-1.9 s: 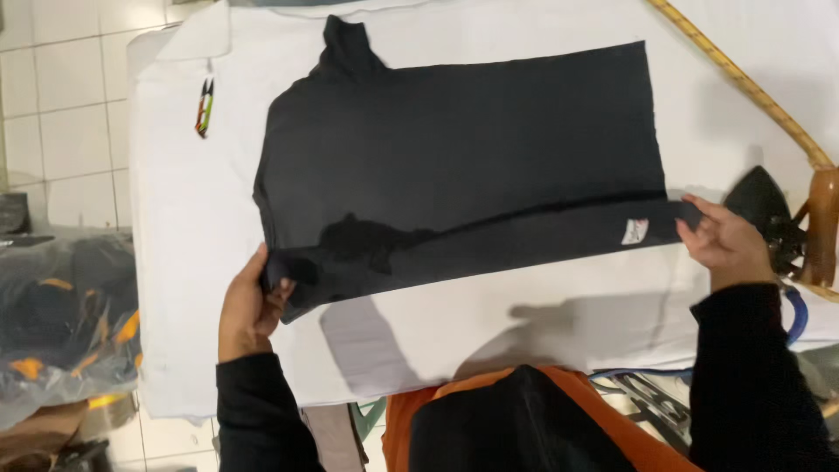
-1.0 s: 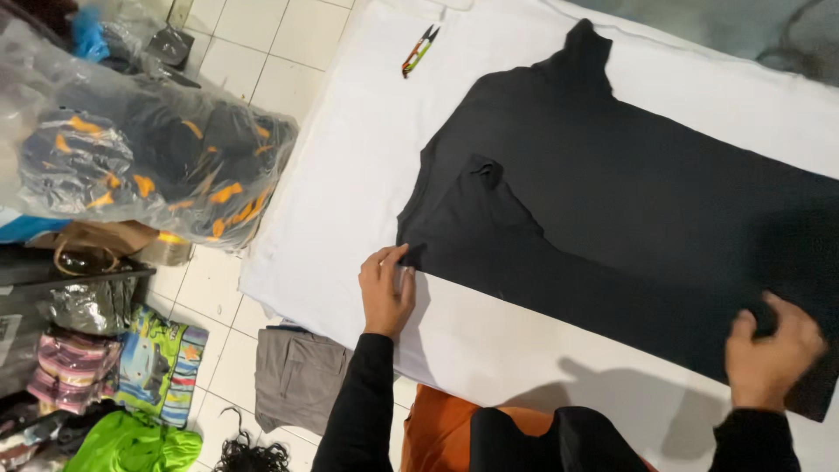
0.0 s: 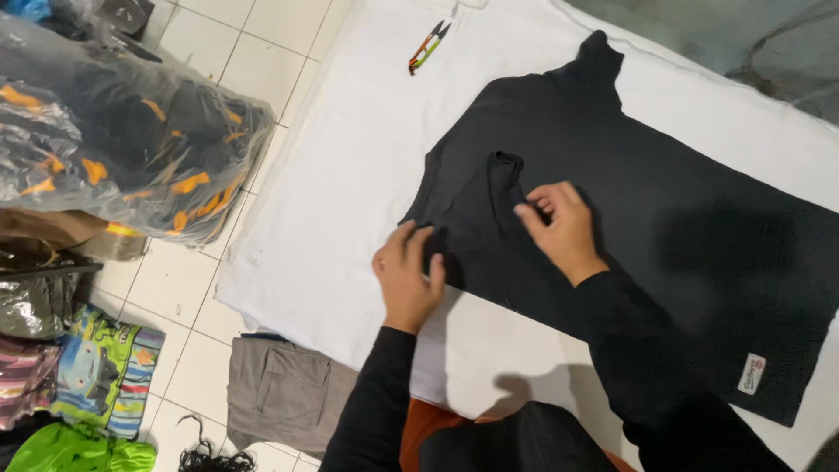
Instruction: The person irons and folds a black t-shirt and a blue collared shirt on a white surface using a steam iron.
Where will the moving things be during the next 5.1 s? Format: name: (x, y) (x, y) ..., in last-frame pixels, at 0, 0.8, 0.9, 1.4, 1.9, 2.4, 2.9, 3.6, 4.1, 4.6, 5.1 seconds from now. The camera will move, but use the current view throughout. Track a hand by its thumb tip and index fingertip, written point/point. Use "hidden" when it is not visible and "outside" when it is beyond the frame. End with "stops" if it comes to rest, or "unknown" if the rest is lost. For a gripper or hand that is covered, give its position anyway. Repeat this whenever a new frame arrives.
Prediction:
black t-shirt: (629, 229) (652, 221) (644, 226) (631, 226) (648, 237) (638, 246) (629, 232) (617, 234) (617, 276) (620, 273) (627, 273)
left hand: (440, 263)/(431, 235) (544, 274)/(525, 211) (549, 273)/(542, 217) (476, 222)/(493, 221) (456, 218)/(449, 187) (571, 302)/(581, 291) (627, 318)/(632, 256) (449, 148)/(454, 126) (450, 143)/(459, 149) (440, 152)/(457, 150) (571, 217)/(573, 199)
right hand: (520, 214)/(532, 204) (550, 208)/(567, 195) (544, 219)/(560, 205) (529, 230)/(518, 209) (503, 282)/(523, 237) (708, 346)/(707, 327) (751, 347)/(780, 324) (811, 239)/(800, 214) (791, 365)/(780, 329) (574, 198)/(584, 176) (691, 307)/(702, 284)

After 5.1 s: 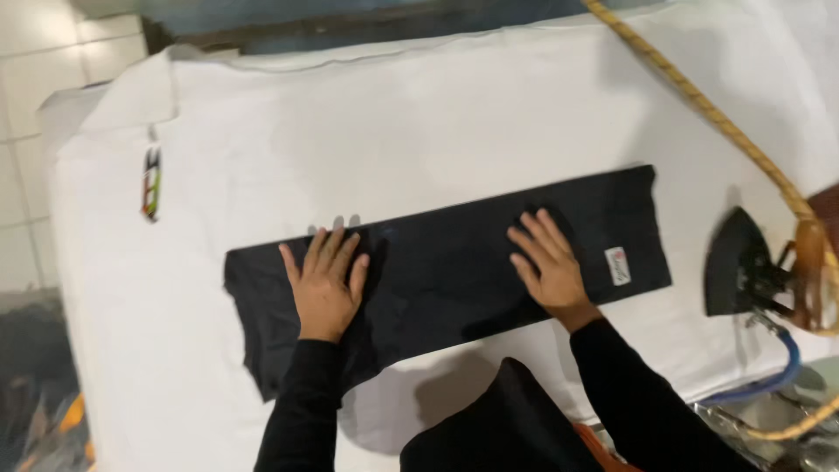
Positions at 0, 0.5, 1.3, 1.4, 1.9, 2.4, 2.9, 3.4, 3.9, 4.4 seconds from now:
black t-shirt: (446, 275) (448, 270) (454, 282) (453, 281) (461, 276) (462, 277) (445, 276) (423, 287) (397, 291) (403, 291)
left hand: (366, 264)/(359, 244) (368, 270)/(348, 235) (265, 333)/(294, 324) (309, 333)/(301, 322) (278, 344)/(253, 320) (394, 252)/(371, 225) (597, 237)/(565, 190) (520, 266)/(523, 231) (474, 267)/(450, 240) (509, 259)/(481, 223)
right hand: (514, 263)/(509, 238) (590, 201)/(609, 164) (402, 277)/(397, 260) (399, 298)/(401, 256) (376, 348)/(361, 303) (603, 234)/(602, 219) (615, 233)/(633, 222) (562, 260)/(565, 215) (506, 244)/(507, 207) (535, 268)/(540, 231)

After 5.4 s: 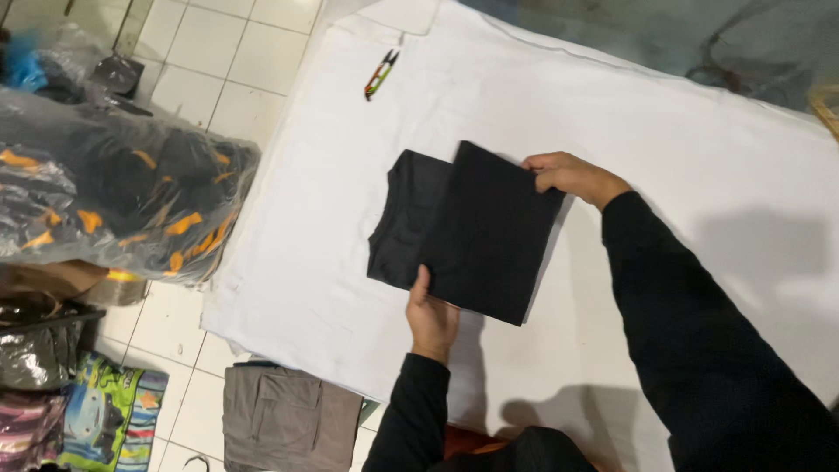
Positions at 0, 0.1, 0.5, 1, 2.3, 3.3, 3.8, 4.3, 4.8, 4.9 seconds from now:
black t-shirt: (472, 229) (459, 235) (450, 232) (446, 229) (696, 307) (685, 305) (676, 302) (660, 318) (669, 299) (682, 305)
steam iron with wooden handle: (837, 430) (837, 430) (837, 430) (837, 430) (837, 430) (825, 409) (782, 375) (641, 235) (717, 400) (752, 405)
left hand: (423, 275)/(435, 256) (392, 266)/(409, 254) (381, 266)/(384, 264) (378, 272)/(362, 268) (644, 225)/(654, 222) (662, 315)/(656, 270) (607, 326)/(591, 286) (583, 332)/(574, 319) (583, 329)/(575, 305) (600, 332)/(595, 295)
right hand: (540, 199)/(515, 186) (488, 195)/(478, 186) (480, 177)/(475, 163) (474, 189)/(487, 155) (620, 374)/(616, 354) outside outside (679, 238)/(692, 247) (769, 438)/(766, 420) (803, 444)/(810, 437)

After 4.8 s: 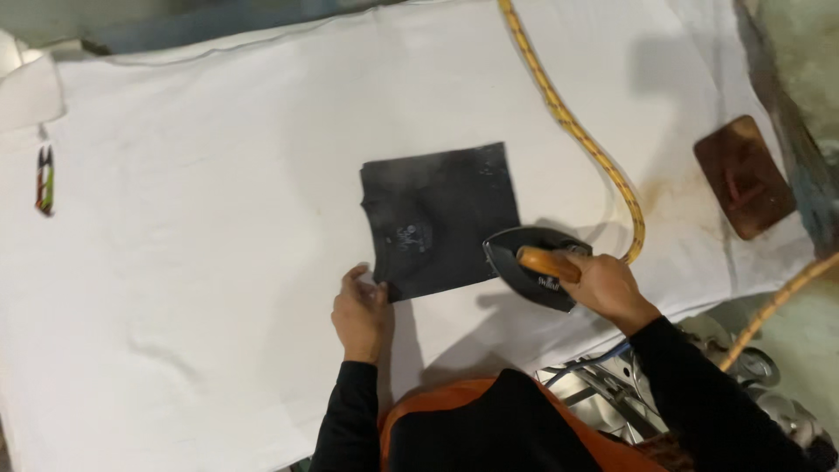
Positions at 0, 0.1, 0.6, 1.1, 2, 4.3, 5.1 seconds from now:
black t-shirt: (439, 220) (445, 221) (451, 221) (441, 217) (314, 365) hidden hidden
steam iron with wooden handle: (540, 267) (569, 253) (611, 236) (562, 257) stops
left hand: (384, 294)/(367, 277) (394, 289)/(365, 264) (629, 296)/(642, 230) (522, 263)/(511, 220) outside outside outside
right hand: (563, 284)/(561, 268) (590, 271)/(598, 259) (623, 226)/(633, 210) (656, 180)/(650, 170) (338, 298)/(341, 297) outside/(395, 471) outside

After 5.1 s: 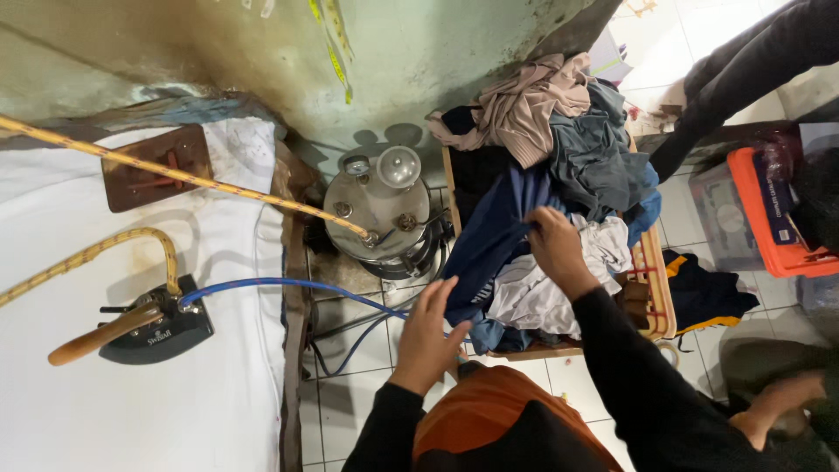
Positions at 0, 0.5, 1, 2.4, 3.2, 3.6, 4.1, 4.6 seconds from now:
blue collared shirt: (496, 239) (462, 293) outside outside outside outside outside outside
left hand: (471, 331)/(457, 283) (419, 354)/(418, 325) outside outside outside outside outside outside
right hand: (534, 241)/(525, 230) (522, 293)/(516, 248) (129, 456)/(123, 452) outside outside outside outside outside/(19, 471)

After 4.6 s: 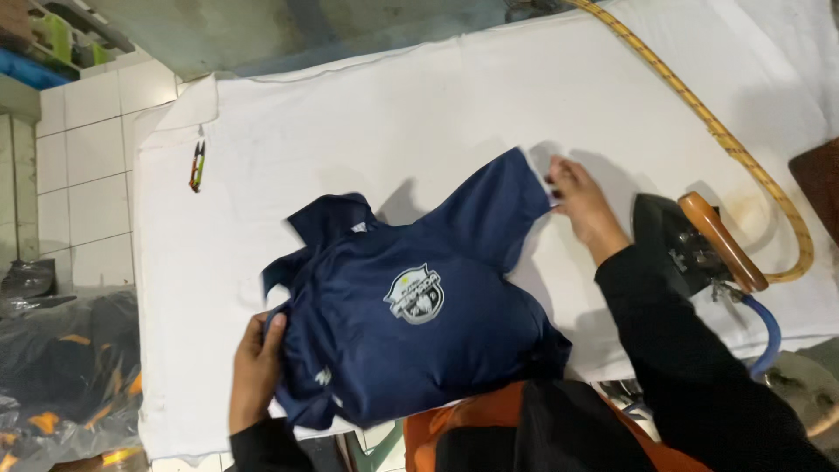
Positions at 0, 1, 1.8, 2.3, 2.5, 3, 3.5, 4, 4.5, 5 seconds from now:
steam iron with wooden handle: (684, 244) (684, 244) (684, 244) (684, 244) (684, 244) (684, 244) (684, 244) (684, 244) (685, 245) (603, 238)
blue collared shirt: (413, 315) (425, 314) (434, 301) (419, 292) (420, 287) (419, 277) (423, 285) (425, 268) (427, 272) (416, 295)
left hand: (281, 327)/(288, 327) (374, 257)/(355, 250) (333, 210)/(312, 215) (486, 207)/(472, 182) (497, 215)/(475, 180) (464, 205)/(458, 171) (528, 235)/(501, 191) (524, 218)/(517, 182) (554, 237)/(541, 191) (470, 305)/(443, 270)
right hand: (557, 171)/(556, 166) (516, 226)/(518, 219) (494, 182)/(499, 159) (521, 213)/(530, 195) (520, 201)/(527, 183) (516, 169)/(526, 158) (525, 195)/(524, 177) (517, 195)/(512, 164) (697, 264)/(724, 227) (627, 250)/(616, 216)

